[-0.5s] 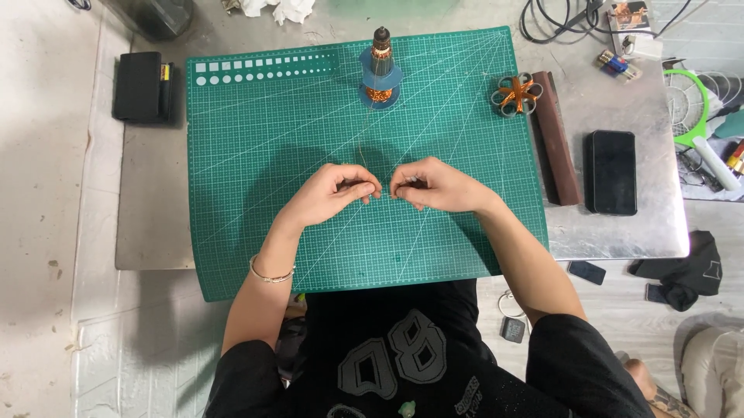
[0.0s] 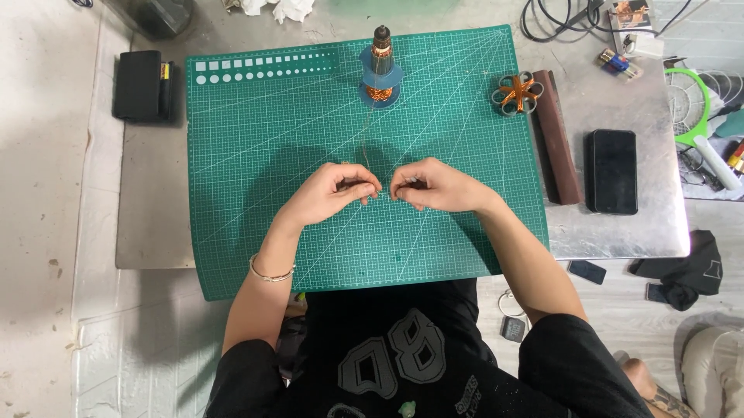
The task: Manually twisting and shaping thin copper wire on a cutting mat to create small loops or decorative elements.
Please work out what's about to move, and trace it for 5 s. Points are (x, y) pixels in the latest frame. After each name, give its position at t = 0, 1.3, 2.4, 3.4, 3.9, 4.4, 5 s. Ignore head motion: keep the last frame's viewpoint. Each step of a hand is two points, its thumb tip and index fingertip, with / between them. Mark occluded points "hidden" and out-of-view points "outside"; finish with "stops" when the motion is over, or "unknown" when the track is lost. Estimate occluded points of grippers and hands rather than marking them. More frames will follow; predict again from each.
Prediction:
thin copper wire piece: (370, 166) (374, 164) (374, 162) (376, 164) (371, 167) (380, 185) (380, 169)
left hand: (374, 188)/(382, 191) (376, 190)/(386, 189) (376, 185)/(384, 189) (367, 186)/(371, 189) (359, 188)/(366, 195) (368, 208)/(373, 210) (378, 190)/(385, 190)
right hand: (401, 193)/(390, 202) (399, 196)/(390, 205) (389, 200)/(379, 199) (388, 177)/(379, 189) (393, 178)/(390, 189) (398, 204)/(392, 215) (392, 194)/(387, 202)

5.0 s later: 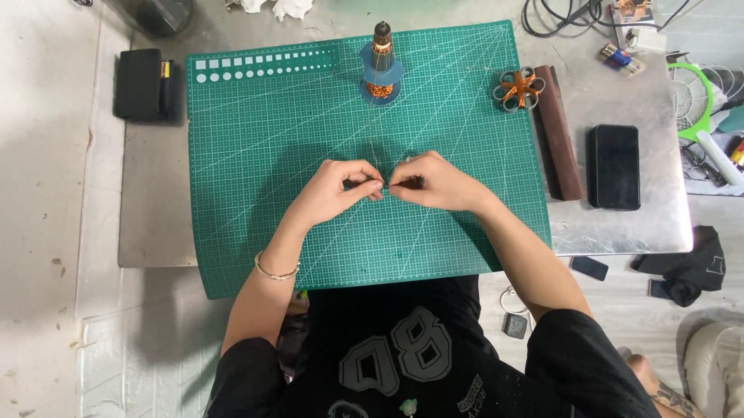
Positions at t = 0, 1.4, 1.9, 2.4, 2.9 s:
thin copper wire piece: (381, 166) (373, 156) stops
left hand: (380, 187)/(386, 188) (379, 178)/(383, 175) (380, 180)/(383, 177) (378, 175)/(384, 167) (377, 177)/(384, 176)
right hand: (393, 191)/(388, 199) (388, 161)/(385, 164) (391, 160)/(387, 161) (392, 165)/(387, 167) (386, 174)/(382, 176)

